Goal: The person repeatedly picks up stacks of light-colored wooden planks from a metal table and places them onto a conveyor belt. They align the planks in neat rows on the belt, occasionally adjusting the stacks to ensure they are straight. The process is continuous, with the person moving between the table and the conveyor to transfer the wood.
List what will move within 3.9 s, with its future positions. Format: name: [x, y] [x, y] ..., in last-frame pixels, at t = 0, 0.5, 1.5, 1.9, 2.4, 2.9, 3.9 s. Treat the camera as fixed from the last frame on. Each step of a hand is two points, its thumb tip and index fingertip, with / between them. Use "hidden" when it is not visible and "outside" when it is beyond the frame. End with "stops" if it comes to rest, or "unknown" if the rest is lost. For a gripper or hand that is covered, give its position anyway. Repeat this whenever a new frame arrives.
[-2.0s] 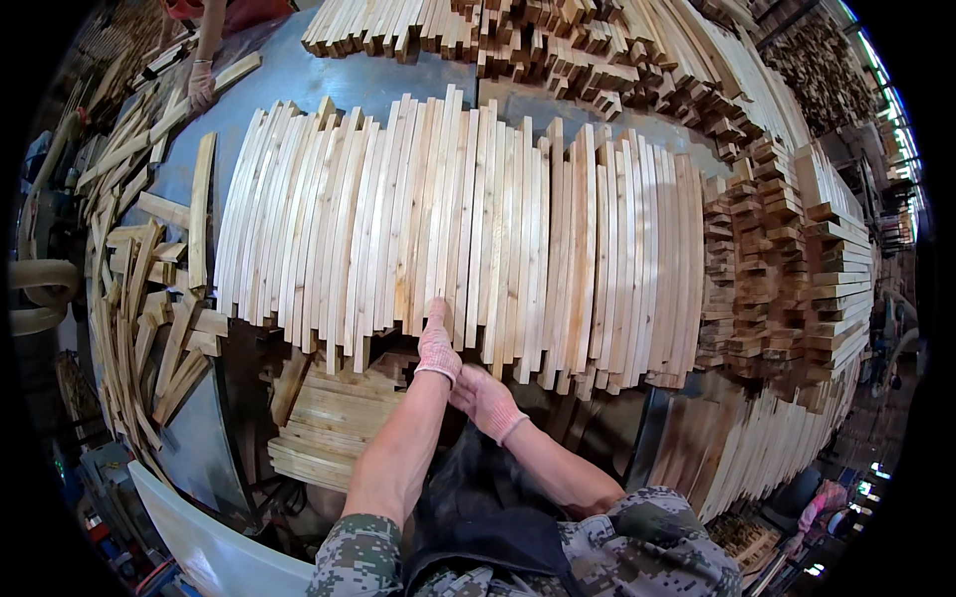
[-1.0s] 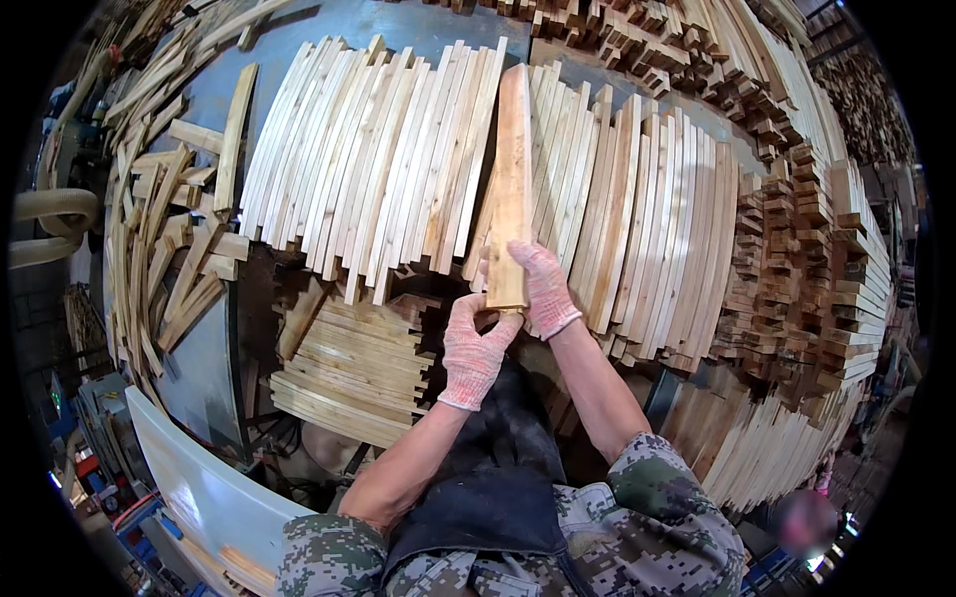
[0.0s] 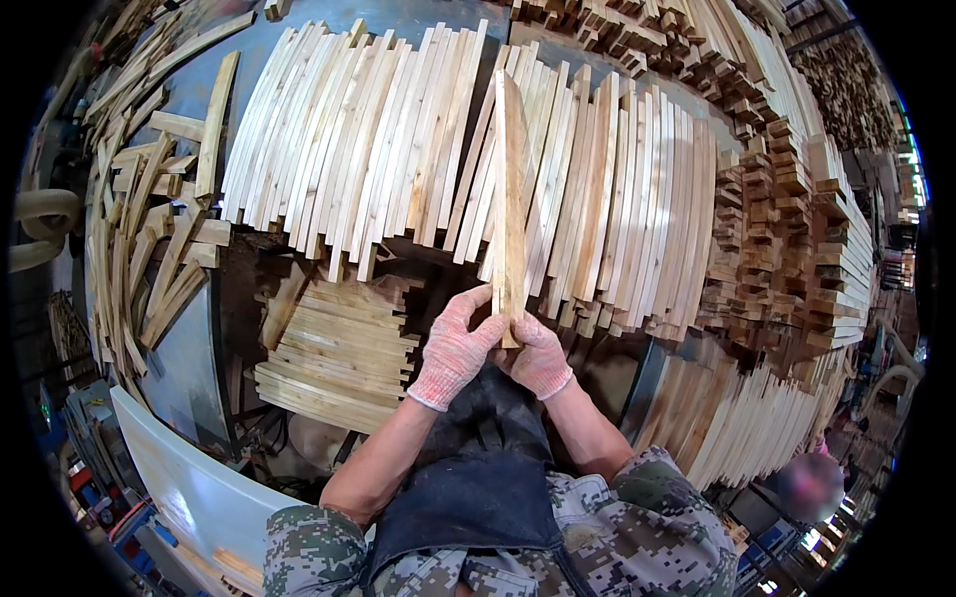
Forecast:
wide yellowish wooden plank: [511, 206] [513, 206] [475, 176] [460, 146] [469, 161] [469, 161] [455, 238]
large bundle of pale wooden slats: [466, 161] [466, 161] [466, 161] [466, 161] [466, 161] [454, 154] [436, 228]
left hand: [500, 316]/[487, 290] [508, 320]/[496, 293] [449, 280]/[441, 270] [446, 247]/[426, 226] [372, 268]/[330, 257] [377, 272]/[338, 263] [364, 251]/[360, 252]
right hand: [521, 318]/[496, 306] [524, 321]/[504, 310] [488, 334]/[500, 313] [509, 311]/[546, 287] [514, 302]/[538, 281] [517, 267]/[517, 276] [514, 281]/[511, 276]

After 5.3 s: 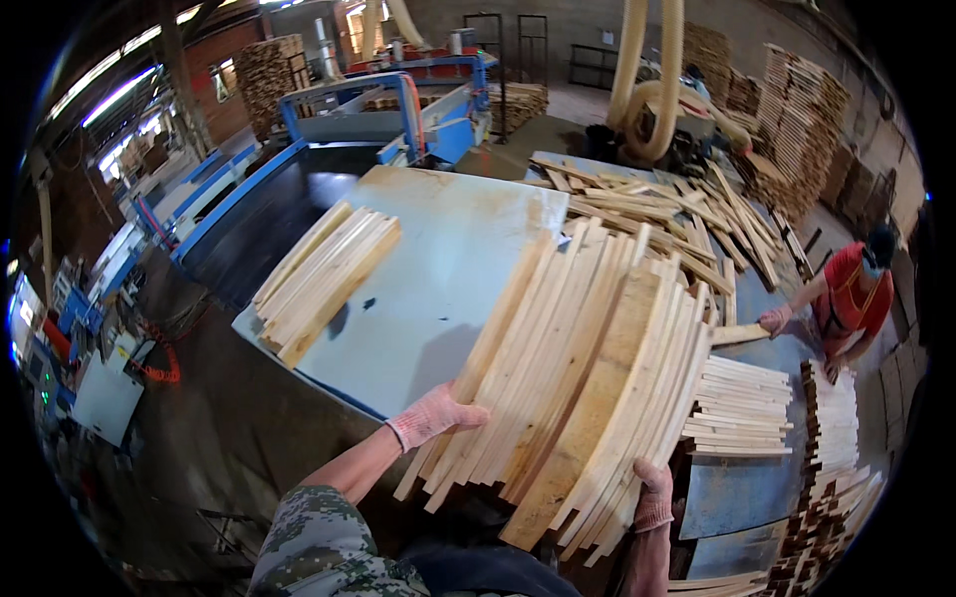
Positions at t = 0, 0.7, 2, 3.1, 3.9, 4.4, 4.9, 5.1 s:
wide yellowish wooden plank: [595, 406] [438, 355] [285, 253] [248, 224] [269, 241] hidden hidden hidden
large bundle of pale wooden slats: [560, 385] [417, 348] [272, 245] [240, 224] [255, 213] [280, 203] hidden hidden
small bundle of pale wooden slats: [326, 281] [326, 281] [233, 223] [209, 215] hidden hidden hidden hidden
left hand: [487, 416]/[486, 387] [371, 339]/[353, 343] [240, 235]/[233, 228] [250, 232]/[253, 216] [280, 242]/[295, 227] [295, 243]/[307, 217] [304, 377]/[324, 380] [334, 450]/[331, 451]
right hand: [639, 466]/[636, 440] [494, 387]/[497, 382] [301, 262]/[319, 259] [266, 241]/[289, 245] [274, 272]/[294, 271] [273, 355]/[295, 357] [290, 506]/[284, 507] [282, 536]/[279, 530]

